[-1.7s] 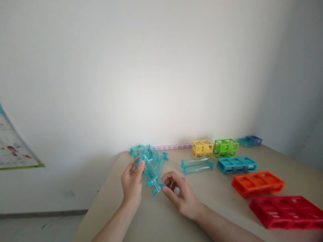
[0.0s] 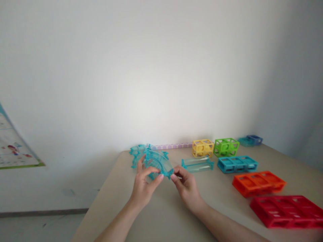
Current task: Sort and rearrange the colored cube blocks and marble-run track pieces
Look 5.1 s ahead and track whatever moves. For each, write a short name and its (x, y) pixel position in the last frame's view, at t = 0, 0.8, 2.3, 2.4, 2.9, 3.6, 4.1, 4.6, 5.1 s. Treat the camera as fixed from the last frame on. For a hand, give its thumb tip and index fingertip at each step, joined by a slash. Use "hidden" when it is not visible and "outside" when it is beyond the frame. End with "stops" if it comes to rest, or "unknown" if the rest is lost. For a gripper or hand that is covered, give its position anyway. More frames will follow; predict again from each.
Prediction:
clear teal curved track piece: (159, 162) (166, 174) (164, 184) (166, 187) (210, 176) (208, 180) stops
clear teal straight track piece: hidden hidden hidden hidden hidden hidden (157, 166) (160, 167) (153, 158)
left hand: (161, 175)/(160, 174) (157, 173)/(160, 165) (161, 176)/(163, 172) (165, 178)/(166, 177) (168, 180)/(168, 178) (158, 171)/(157, 170) (160, 174)/(160, 178) (164, 179)/(166, 183) (153, 168)/(154, 172)
right hand: (170, 174)/(172, 179) (166, 185)/(164, 177) (163, 191)/(159, 170) (160, 196)/(156, 178) (186, 178)/(185, 176) (182, 168)/(181, 168) (162, 179)/(160, 176) (164, 182)/(163, 182) (166, 180)/(165, 178)

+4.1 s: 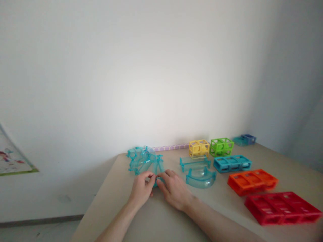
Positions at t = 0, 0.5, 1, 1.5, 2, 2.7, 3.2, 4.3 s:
clear teal straight track piece: (154, 168) (157, 168) (151, 160) (131, 159) (125, 165) hidden hidden (119, 171)
clear teal wavy track piece: hidden hidden hidden hidden hidden (136, 162) (139, 160) (135, 154)
left hand: (157, 176)/(158, 180) (161, 180)/(163, 184) (150, 170)/(152, 174) (129, 164)/(125, 164) (126, 172)/(126, 168) (135, 166)/(131, 168) (138, 166)/(133, 165) (133, 161)/(130, 167)
right hand: (159, 180)/(157, 178) (161, 184)/(160, 184) (163, 182)/(162, 180) (164, 182)/(163, 179) (164, 181)/(162, 178) (164, 182)/(162, 180) (165, 182)/(163, 180) (161, 180)/(160, 180)

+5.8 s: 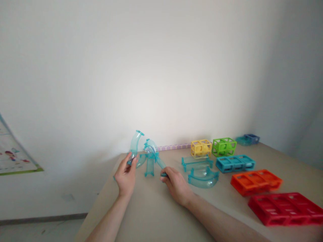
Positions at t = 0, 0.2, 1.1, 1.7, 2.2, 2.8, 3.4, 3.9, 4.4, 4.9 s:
clear teal wavy track piece: (161, 163) (161, 162) (166, 155) (165, 158) (165, 158) (158, 158) (160, 164) stops
clear teal wavy track piece: (135, 146) (145, 148) (149, 151) (157, 156) (158, 156) (154, 158) (158, 164) stops
left hand: (136, 161)/(131, 153) (143, 164)/(140, 156) (147, 164)/(145, 157) (157, 175)/(161, 166) (158, 177)/(161, 168) (158, 174)/(159, 170) (158, 173)/(157, 168) (156, 170)/(156, 169) (156, 171)/(156, 173) (157, 172)/(156, 174)
right hand: (163, 178)/(161, 176) (163, 176)/(162, 175) (166, 170)/(165, 169) (162, 175)/(160, 172) (162, 176)/(160, 173) (164, 176)/(163, 167) (165, 176)/(164, 176) (167, 174)/(167, 175) stops

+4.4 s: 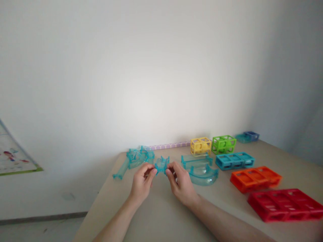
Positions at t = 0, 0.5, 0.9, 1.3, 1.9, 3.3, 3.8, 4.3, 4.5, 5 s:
clear teal wavy track piece: (162, 165) (161, 164) (153, 166) (157, 163) (166, 167) (166, 193) (167, 192) (168, 191) (168, 192) (170, 191)
clear teal wavy track piece: (160, 165) (160, 164) (151, 166) (155, 163) (164, 166) (165, 194) (166, 193) (166, 192) (167, 192) (169, 191)
left hand: (156, 170)/(156, 172) (157, 171)/(156, 172) (154, 167)/(155, 166) (161, 176)/(154, 162) (165, 182)/(165, 171) (153, 167)/(156, 162) (151, 165)/(155, 164) (152, 166)/(155, 165) stops
right hand: (168, 171)/(167, 173) (167, 172)/(167, 175) (163, 185)/(159, 182) (161, 178)/(163, 164) (163, 176)/(163, 173) (162, 177)/(164, 186) (163, 176)/(166, 186) (163, 174)/(165, 185) (163, 174)/(164, 185) (162, 174)/(163, 184)

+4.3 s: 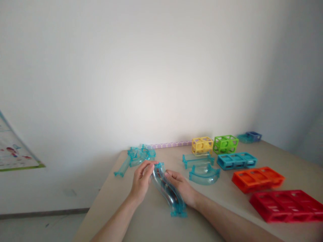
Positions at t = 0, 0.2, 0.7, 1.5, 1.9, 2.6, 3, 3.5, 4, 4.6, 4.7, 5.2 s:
clear teal wavy track piece: (169, 190) (169, 190) (169, 190) (174, 173) (173, 176) (161, 169) (160, 190) (155, 174) (170, 164) (171, 161) (171, 161) (173, 159)
clear teal wavy track piece: (168, 190) (168, 191) (168, 191) (173, 175) (171, 177) (159, 169) (158, 189) (154, 174) (168, 164) (170, 161) (170, 161) (172, 159)
left hand: (153, 164)/(156, 164) (154, 164)/(157, 164) (156, 165)/(158, 164) (156, 166)/(157, 167) (160, 168)/(161, 172) (160, 169)/(162, 172) (164, 173)/(168, 177) (150, 161)/(150, 163) (162, 172)/(163, 168) (165, 176)/(167, 173) (165, 176)/(167, 173) (164, 175)/(165, 170)
right hand: (165, 173)/(167, 184) (165, 173)/(165, 183) (164, 173)/(164, 182) (167, 174)/(164, 176) (165, 173)/(166, 179) (166, 171)/(171, 178) (167, 170)/(168, 167) (160, 198)/(156, 184) (170, 171)/(166, 171) (174, 171)/(170, 167) (175, 171)/(170, 166) (183, 174)/(173, 164)

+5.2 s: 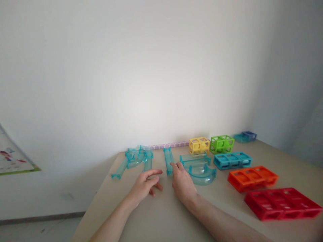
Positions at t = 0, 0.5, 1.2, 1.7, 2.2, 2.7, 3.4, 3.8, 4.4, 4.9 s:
pair of clear teal curved track halves: (140, 155) (140, 155) (143, 157) (139, 153) (145, 151) (160, 171) (154, 187) (157, 189) (158, 188) (160, 185)
left hand: (161, 176)/(163, 171) (146, 165)/(143, 155) (142, 161)/(139, 159) (137, 159)/(134, 156) (141, 164)/(138, 157) (152, 178)/(153, 176) (155, 172)/(154, 175) (156, 175)/(156, 181) (158, 178)/(159, 181) (156, 175)/(158, 167)
right hand: (180, 175)/(170, 165) (175, 175)/(168, 163) (158, 188)/(149, 179) (155, 183)/(147, 172) (156, 178)/(159, 160) (168, 175)/(168, 164) (172, 185)/(153, 175) (171, 183)/(155, 172) (167, 178)/(165, 166) (162, 182)/(161, 170)

